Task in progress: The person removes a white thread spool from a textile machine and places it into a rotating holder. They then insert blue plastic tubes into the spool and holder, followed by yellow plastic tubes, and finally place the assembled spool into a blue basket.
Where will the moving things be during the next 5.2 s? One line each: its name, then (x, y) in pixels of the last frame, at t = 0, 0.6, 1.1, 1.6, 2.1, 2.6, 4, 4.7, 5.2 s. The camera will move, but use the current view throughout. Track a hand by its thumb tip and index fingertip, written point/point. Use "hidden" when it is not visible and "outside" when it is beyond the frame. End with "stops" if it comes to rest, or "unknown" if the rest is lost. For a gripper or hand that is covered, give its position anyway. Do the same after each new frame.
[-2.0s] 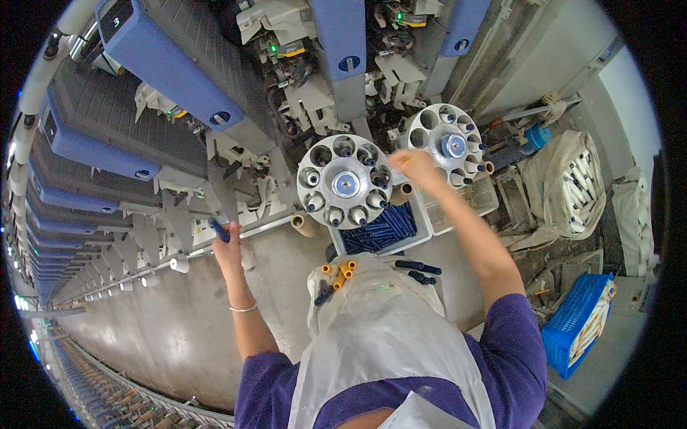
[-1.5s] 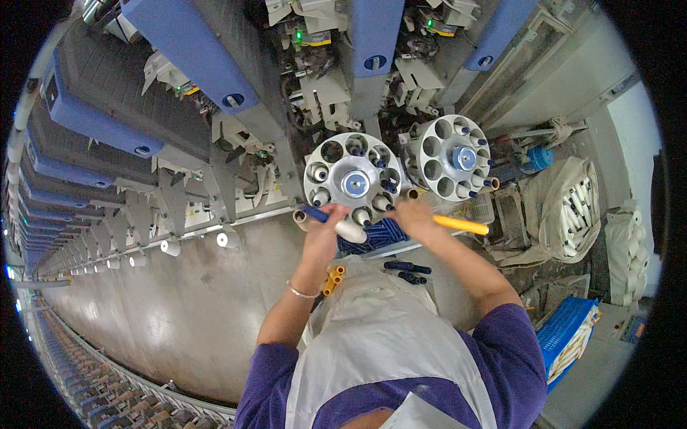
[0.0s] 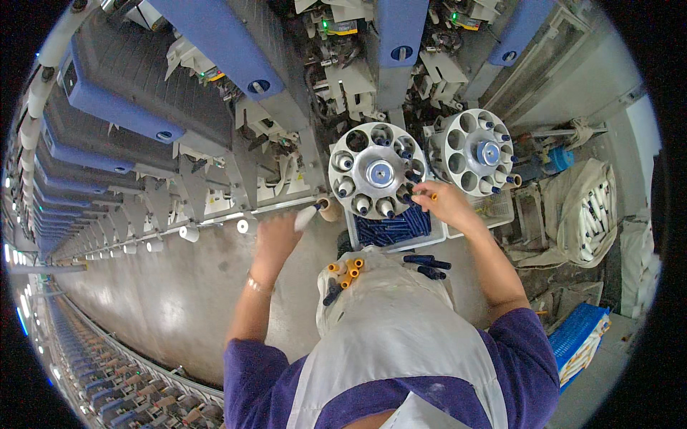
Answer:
yellow plastic tube: (434, 197) (499, 291) (507, 227) (438, 238) (455, 198) hidden (487, 237) (513, 299) (521, 262)
full white yarn bobbin: (304, 218) (306, 201) (315, 200) stops
blue bobbin partly wound with white yarn: (418, 258) (423, 266) (457, 241) (410, 203) (400, 233) (242, 250) hidden hidden hidden
full white yarn bobbin: (386, 208) (386, 208) (386, 208) (386, 208) (386, 208) (386, 208) (439, 210) (442, 186) (442, 184)
blue bobbin partly wound with white yarn: hidden hidden hidden hidden hidden (451, 265) (451, 265) (467, 268) (505, 254)
left hand: (301, 232)/(295, 216) (321, 205)/(320, 202) (444, 235)/(453, 223) (418, 179)/(433, 176) (413, 211)/(422, 215) (276, 235)/(265, 227) (408, 234)/(411, 194) (446, 187)/(443, 176) (445, 199)/(453, 164)
right hand: (414, 200)/(416, 195) (441, 271)/(444, 264) (489, 220)/(486, 218) (422, 242)/(423, 243) (438, 188)/(436, 190) (453, 125)/(454, 127) (485, 180)/(471, 188) (463, 273)/(462, 273) (496, 249)/(495, 248)

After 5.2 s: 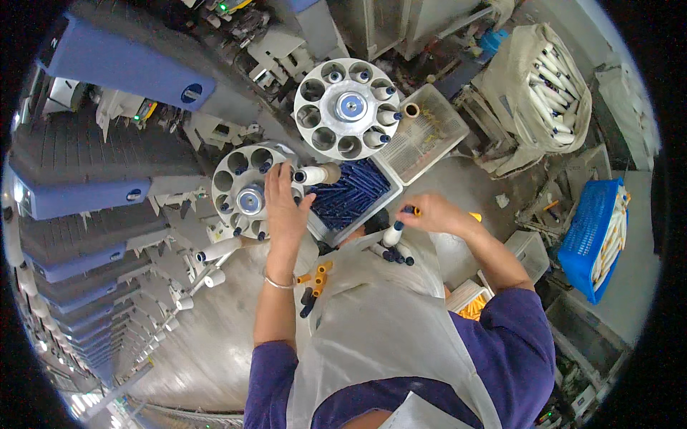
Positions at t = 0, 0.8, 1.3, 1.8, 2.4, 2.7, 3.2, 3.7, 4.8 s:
yellow plastic tube: (445, 214) (387, 287) (339, 287) (457, 115) (454, 153) (433, 86) (446, 125) (439, 52) (426, 47)
blue bobbin partly wound with white yarn: (396, 230) (293, 271) (293, 310) (363, 180) (385, 149) (376, 160) (359, 166) (394, 173) (299, 96)
full white yarn bobbin: hidden hidden hidden (362, 73) (362, 73) (362, 73) (362, 73) (362, 73) (341, 56)
left hand: (309, 195)/(289, 162) (290, 261)/(309, 242) (294, 296)/(309, 281) (353, 181)/(371, 168) (368, 153)/(385, 137) (361, 160)/(376, 144) (349, 169)/(361, 149) (395, 164)/(396, 159) (315, 81)/(310, 83)
right hand: (399, 217)/(404, 212) (342, 278)/(343, 277) (322, 301)/(326, 295) (406, 108)/(413, 113) (403, 159)/(412, 163) (396, 89)/(406, 95) (399, 182)/(402, 177) (382, 74)/(387, 71) (352, 45)/(348, 37)

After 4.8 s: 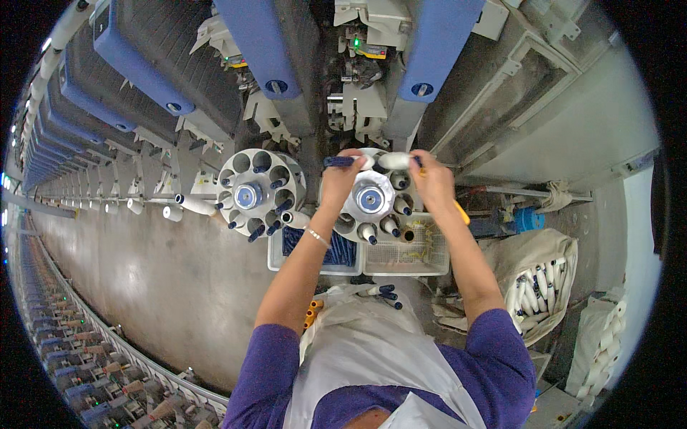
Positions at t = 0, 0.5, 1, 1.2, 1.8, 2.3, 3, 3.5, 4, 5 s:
yellow plastic tube: (457, 208) (419, 205) hidden hidden hidden (406, 262) (481, 255) (445, 266) (396, 276) (411, 279)
blue bobbin partly wound with white yarn: (343, 162) hidden hidden hidden (381, 170) stops
full white yarn bobbin: (397, 161) (348, 180) (337, 180) stops
blue bobbin partly wound with white yarn: hidden (294, 329) (294, 329) (294, 334) (247, 319) (319, 271) (331, 277) (337, 270) (342, 289) (323, 291)
left hand: (364, 161)/(360, 157) (315, 256)/(323, 245) (288, 325)/(287, 308) (287, 337)/(290, 321) (227, 314)/(230, 307) (297, 242)/(308, 240) (311, 242)/(331, 239) (323, 240)/(339, 235) (334, 254)/(339, 254) (310, 279)/(318, 276)
right hand: (410, 162)/(414, 153) (358, 181)/(359, 169) (398, 190)/(403, 175) (397, 186)/(401, 176) (395, 184)/(401, 169) (335, 292)/(332, 277) (410, 259)/(414, 254) (337, 279)/(348, 278) (359, 277)/(360, 280) (345, 309)/(351, 304)

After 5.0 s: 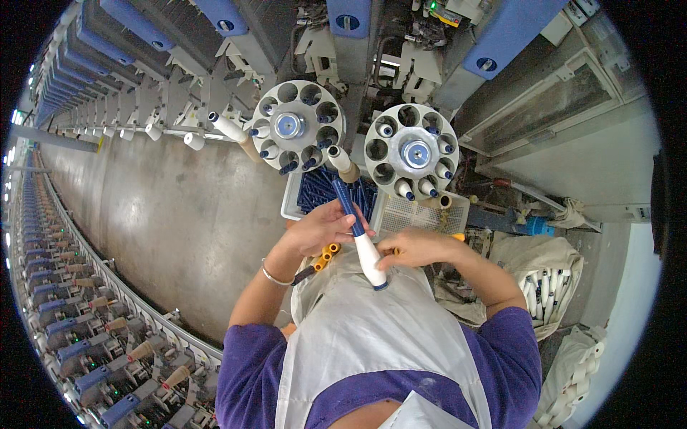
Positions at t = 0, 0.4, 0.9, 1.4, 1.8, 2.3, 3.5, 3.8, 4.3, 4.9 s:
yellow plastic tube: (453, 238) (404, 252) (442, 256) (444, 249) (391, 257) (380, 256) (434, 244) (399, 256) (563, 170) (477, 183)
blue bobbin partly wound with white yarn: (361, 234) (357, 240) (354, 241) (360, 245) (359, 247) (355, 246) (357, 248) (366, 241) (383, 234) (303, 134)
full white yarn bobbin: (447, 146) (447, 146) (447, 146) (447, 146) (447, 146) (447, 146) (447, 146) (447, 146) (447, 146) (463, 158)
left hand: (354, 215)/(360, 216) (358, 222)/(356, 211) (363, 222)/(354, 215) (369, 227)/(361, 221) (367, 228)/(357, 228) (364, 226)/(358, 227) (365, 203)/(354, 204) (372, 197)/(372, 209) (392, 256)/(387, 238) (333, 121)/(321, 100)
right hand: (381, 258)/(385, 255) (380, 263)/(380, 262) (370, 283)/(379, 278) (369, 271)/(377, 266) (364, 263)/(368, 266) (358, 266)/(369, 259) (361, 270)/(369, 264) (370, 262)/(374, 262) (574, 109)/(568, 117) (434, 148)/(435, 140)

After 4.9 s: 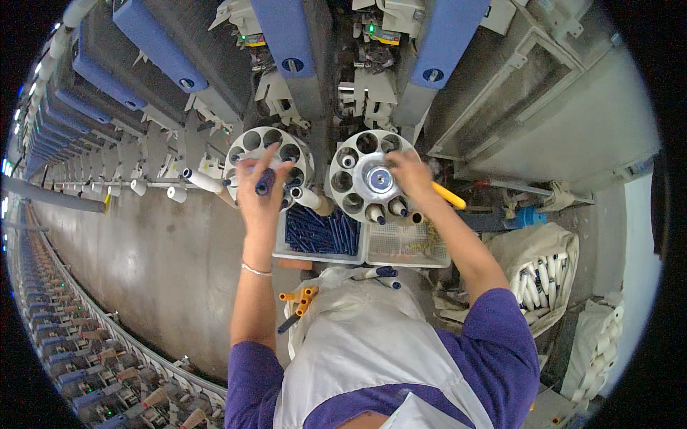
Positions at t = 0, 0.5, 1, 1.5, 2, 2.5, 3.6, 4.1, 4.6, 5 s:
yellow plastic tube: (445, 194) (501, 225) (431, 228) (453, 222) (412, 202) (460, 296) (441, 278) (510, 252) (492, 233) (429, 205)
blue bobbin partly wound with white yarn: (264, 182) (392, 152) (409, 166) (409, 166) (409, 166) (409, 166) hidden hidden hidden hidden
full white yarn bobbin: (423, 176) (439, 184) (359, 206) stops
full white yarn bobbin: (411, 189) (411, 189) (411, 189) (411, 188) (344, 181) stops
full white yarn bobbin: hidden hidden (392, 286) (392, 286) (392, 286) (387, 293) (373, 247) (388, 188) (411, 187) (411, 187)
left hand: (288, 166)/(274, 149) (412, 159)/(407, 153) (356, 179)/(359, 157) (291, 308)/(292, 296) (278, 324)/(277, 311) (278, 336)/(277, 322) (369, 255)/(380, 259) (401, 210)/(400, 194) (418, 234)/(423, 225) (334, 173)/(333, 169)
right hand: (396, 169)/(396, 161) (451, 190)/(449, 179) (366, 214)/(369, 207) (406, 193)/(413, 185) (342, 182)/(346, 172) (386, 302)/(396, 288) (404, 244)/(393, 238) (508, 205)/(500, 207) (477, 194)/(474, 195) (379, 179)/(379, 177)

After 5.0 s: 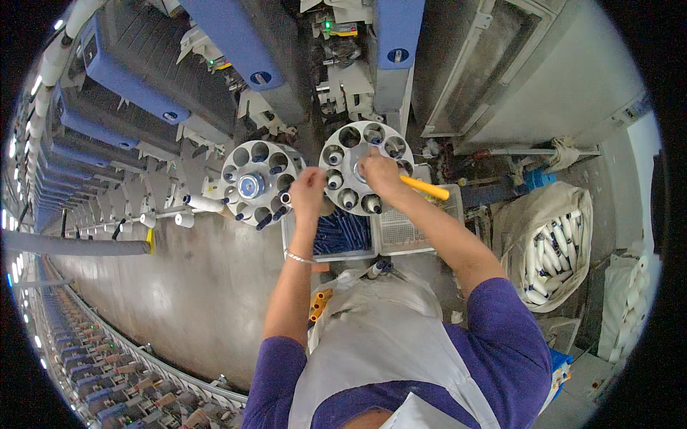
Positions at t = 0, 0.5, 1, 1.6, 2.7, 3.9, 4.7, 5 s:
yellow plastic tube: (422, 187) (438, 202) (404, 257) (448, 260) hidden (562, 281) (541, 324) (522, 320)
blue bobbin with a little white yarn: (383, 265) (383, 265) (383, 271) (412, 250) (488, 309) (550, 252) (547, 253) hidden
blue bobbin thinly wound with white yarn: (375, 270) (375, 270) (367, 273) (334, 245) (480, 275) hidden hidden hidden
blue bobbin partly wound with white yarn: (295, 326) (295, 326) (295, 326) (295, 326) (295, 326) (520, 261) (533, 238) hidden
left hand: (320, 173)/(319, 169) (323, 228)/(325, 219) (356, 281)/(364, 261) (316, 225)/(317, 218) (343, 307)/(343, 291) (490, 273)/(486, 267) (500, 259)/(495, 245) (410, 355)/(399, 352)
right hand: (367, 170)/(366, 168) (422, 207)/(418, 196) (386, 261)/(395, 257) (429, 208)/(431, 221) (484, 278)/(482, 282) (548, 257)/(551, 246) (518, 304)/(517, 297) (478, 318)/(476, 312)

